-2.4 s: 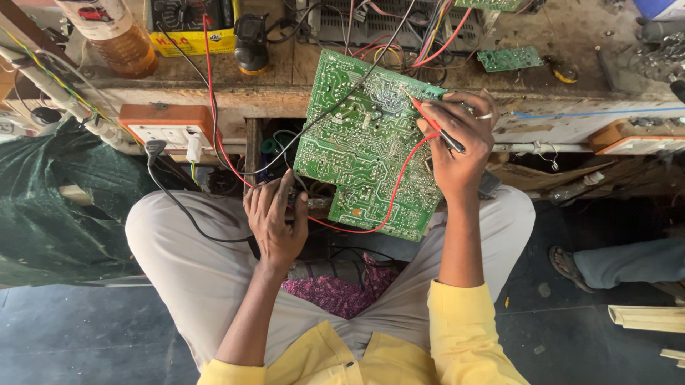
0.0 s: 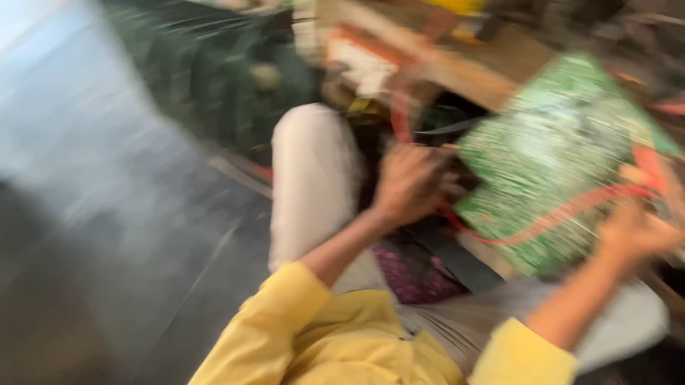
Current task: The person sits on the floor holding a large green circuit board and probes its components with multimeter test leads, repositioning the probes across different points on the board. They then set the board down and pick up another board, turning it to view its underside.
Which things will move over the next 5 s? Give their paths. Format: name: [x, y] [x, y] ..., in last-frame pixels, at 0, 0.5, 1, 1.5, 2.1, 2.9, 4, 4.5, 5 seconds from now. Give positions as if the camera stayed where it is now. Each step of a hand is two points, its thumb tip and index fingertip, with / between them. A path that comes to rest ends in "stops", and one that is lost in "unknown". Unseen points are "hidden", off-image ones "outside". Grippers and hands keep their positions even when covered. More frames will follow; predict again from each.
red multimeter probe: hidden [644, 185] [648, 190] [649, 188] [617, 173] [594, 163] [628, 180] [669, 199] [673, 201]
large green circuit board: [557, 166] [549, 165] [550, 165] [548, 163] [535, 164] [525, 173] [531, 171] [561, 179] [559, 177]
left hand: [444, 183]/[450, 151] [444, 176]/[449, 149] [442, 176]/[447, 150] [438, 178]/[439, 151] [453, 181]/[442, 149] [453, 183]/[445, 147] [417, 177]/[426, 138] [436, 185]/[439, 145] [432, 182]/[436, 143]

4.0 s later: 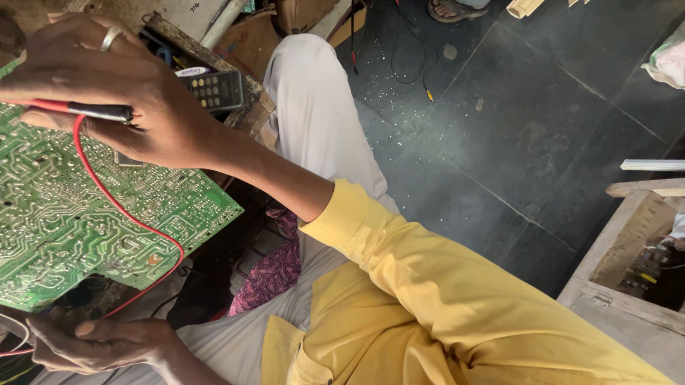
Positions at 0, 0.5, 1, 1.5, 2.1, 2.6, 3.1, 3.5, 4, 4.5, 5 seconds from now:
red multimeter probe: [62, 107] [53, 107] [43, 115] [46, 115] stops
large green circuit board: [70, 203] [55, 201] [51, 206] stops
left hand: [85, 334]/[26, 317] [78, 337]/[25, 320] [76, 338]/[24, 320] [73, 340]/[21, 321] [72, 338]/[24, 318] [77, 338]/[29, 318] [77, 337]/[30, 319] [75, 339]/[28, 320] stops
right hand: [78, 109]/[27, 92] [57, 117]/[5, 96] [55, 126]/[1, 106] [54, 125]/outside [52, 130]/outside [50, 132]/outside [43, 134]/outside [45, 135]/outside [50, 134]/outside [59, 131]/[1, 111] [56, 133]/outside

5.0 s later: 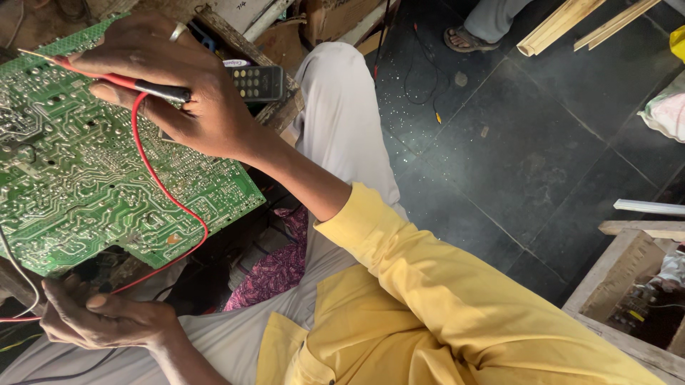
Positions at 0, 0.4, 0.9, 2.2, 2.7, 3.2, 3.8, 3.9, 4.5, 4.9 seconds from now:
red multimeter probe: [117, 79] [118, 79] [138, 71] [129, 83] [128, 84] [132, 87] [127, 93] [127, 94] [124, 87] [123, 82]
left hand: [91, 303]/[46, 279] [91, 303]/[47, 281] [103, 287]/[63, 269] [110, 271]/[67, 258] stops
right hand: [116, 94]/[81, 63] [111, 93]/[79, 60] [109, 81]/[97, 55] [103, 88]/[86, 70] [106, 91]/[91, 76] [112, 93]/[93, 79] [105, 104]/[84, 82] [105, 105]/[82, 80] [102, 99]/[80, 73] [106, 93]/[80, 66]

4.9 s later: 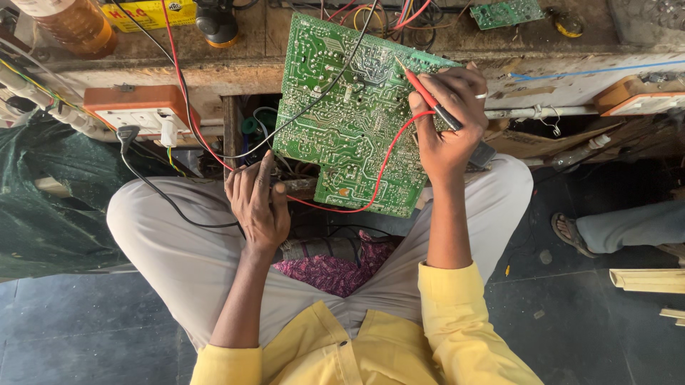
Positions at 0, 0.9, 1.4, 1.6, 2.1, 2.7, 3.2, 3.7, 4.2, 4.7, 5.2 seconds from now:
right hand: [411, 94]/[421, 75] [410, 93]/[420, 76] [408, 94]/[419, 77] [407, 94]/[418, 78] [407, 95]/[417, 78] [407, 94]/[418, 78] [408, 91]/[418, 75] [409, 93]/[420, 78] [409, 94]/[418, 72] [407, 91]/[416, 69] [423, 102]/[419, 70]

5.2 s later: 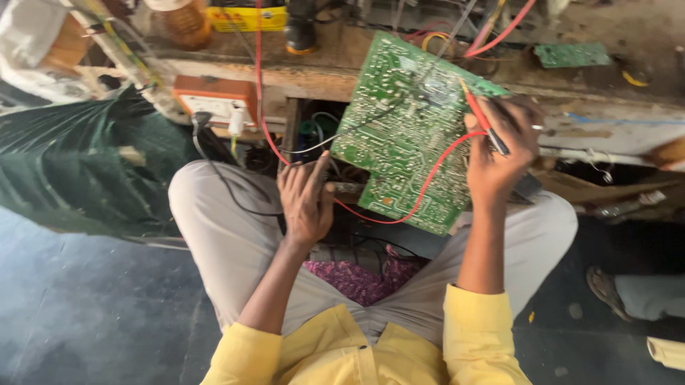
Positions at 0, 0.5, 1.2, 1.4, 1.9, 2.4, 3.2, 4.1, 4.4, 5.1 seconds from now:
right hand: [480, 129]/[482, 98] [468, 116]/[481, 98] [474, 123]/[483, 98] [472, 121]/[483, 99] [476, 120]/[485, 93] [471, 117]/[484, 93] [468, 118]/[482, 97] [454, 121]/[471, 100] stops

